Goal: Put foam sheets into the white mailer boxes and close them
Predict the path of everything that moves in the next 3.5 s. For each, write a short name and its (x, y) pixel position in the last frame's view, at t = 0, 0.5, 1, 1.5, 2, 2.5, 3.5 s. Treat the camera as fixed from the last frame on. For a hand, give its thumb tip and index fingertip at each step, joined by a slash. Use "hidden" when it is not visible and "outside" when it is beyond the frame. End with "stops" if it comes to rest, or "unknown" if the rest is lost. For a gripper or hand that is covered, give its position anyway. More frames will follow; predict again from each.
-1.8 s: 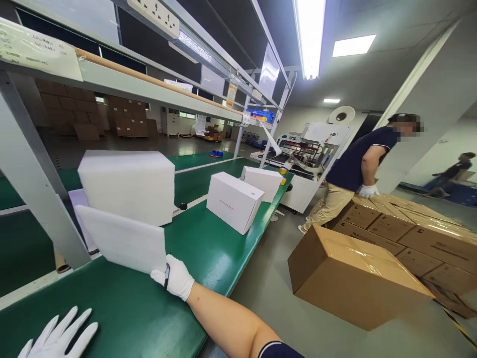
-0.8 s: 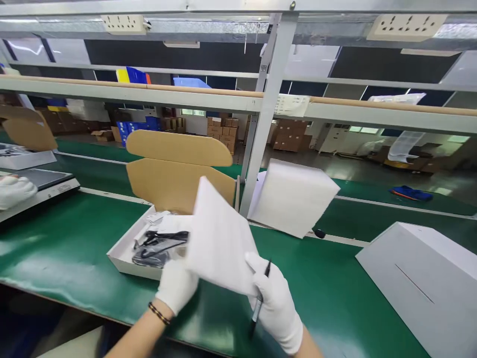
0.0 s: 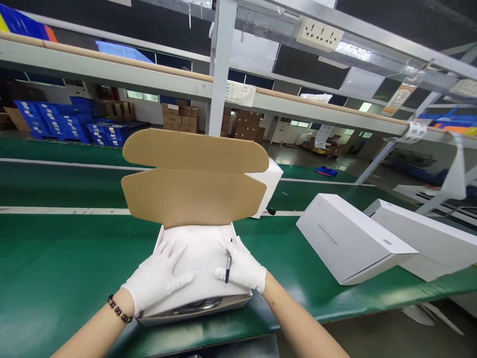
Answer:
white mailer box: (197, 254) (195, 254) (194, 282) (196, 262) (201, 216) (202, 239) (199, 224)
black pen: (228, 263) (281, 181) (263, 230) (237, 298) (221, 241) (246, 255) (224, 251)
left hand: (191, 270)/(186, 243) (92, 173)/(120, 179) (162, 221)/(169, 212) (174, 312)/(183, 274) (195, 256)/(202, 231) (157, 244)/(161, 247) (182, 250)/(174, 228)
right hand: (215, 272)/(216, 243) (271, 177)/(264, 181) (240, 217)/(239, 228) (219, 321)/(224, 290) (215, 259)/(215, 234) (238, 254)/(243, 252) (215, 249)/(221, 236)

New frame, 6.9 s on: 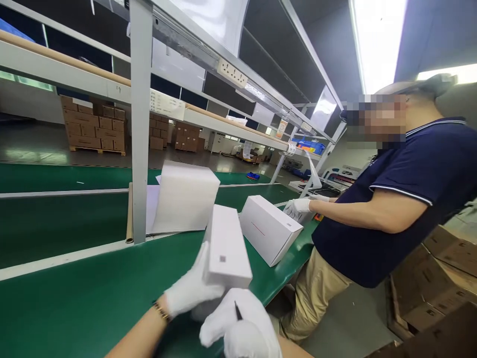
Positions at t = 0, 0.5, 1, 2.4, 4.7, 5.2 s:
black pen: hidden (229, 329) (195, 179) hidden hidden (208, 224)
white foam sheet: hidden hidden (182, 198) hidden (125, 305) (130, 301)
white mailer box: hidden hidden hidden outside (126, 306) (126, 297)

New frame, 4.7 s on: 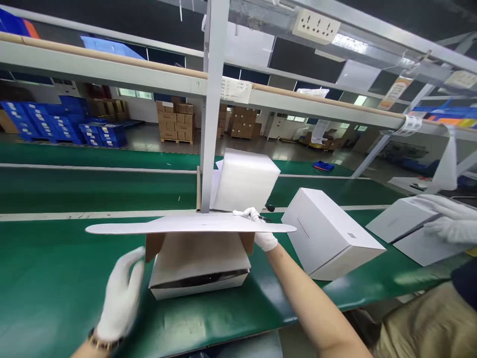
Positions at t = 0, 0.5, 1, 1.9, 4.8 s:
black pen: hidden (270, 210) (235, 262) (244, 257) (257, 193)
white mailer box: (200, 257) (205, 249) (212, 258) (202, 240) (192, 259)
left hand: (147, 263)/(154, 246) (218, 257)/(217, 241) (185, 270)/(180, 239) (173, 255)/(149, 239) unknown
right hand: (252, 206)/(238, 215) (244, 220)/(249, 218) (222, 268)/(220, 244) (235, 250)/(243, 243) (238, 200)/(244, 213)

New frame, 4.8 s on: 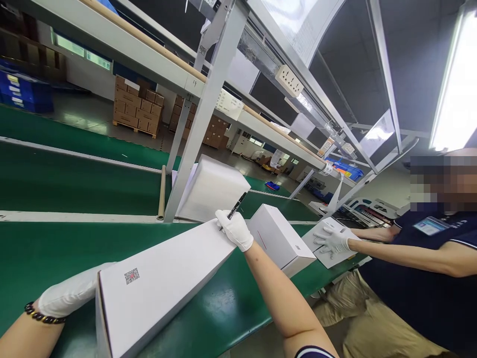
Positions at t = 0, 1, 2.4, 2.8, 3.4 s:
black pen: (236, 207) (322, 340) (261, 226) (230, 180) (249, 212)
white mailer box: (160, 283) hidden (296, 239) stops
white foam sheet: hidden hidden hidden (213, 193) (239, 169)
right hand: (216, 212)/(220, 225) outside/(289, 319) (258, 214)/(253, 207) (223, 179)/(232, 178) (244, 201)/(247, 198)

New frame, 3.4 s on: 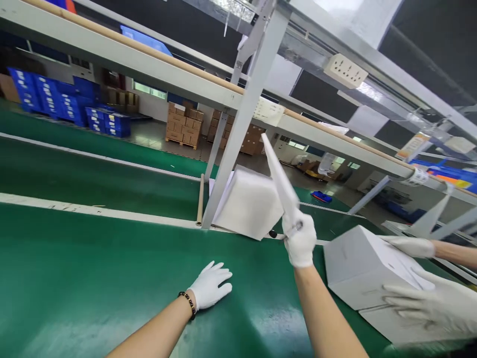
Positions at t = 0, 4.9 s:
black pen: (293, 230) (245, 279)
white foam sheet: (279, 179) (240, 232)
left hand: (230, 286)/(233, 275) outside/(144, 356)
right hand: (286, 216)/(290, 212) (235, 265)/(238, 266)

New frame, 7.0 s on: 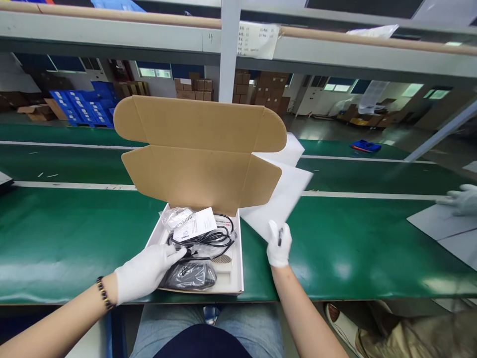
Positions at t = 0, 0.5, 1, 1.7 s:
black pen: (280, 237) (259, 279) (238, 258) (227, 227)
white foam sheet: (282, 197) (212, 225) (201, 231) (204, 245)
right hand: (272, 223)/(272, 230) (253, 274)/(241, 267) (223, 269)/(220, 243) (215, 236)/(217, 209)

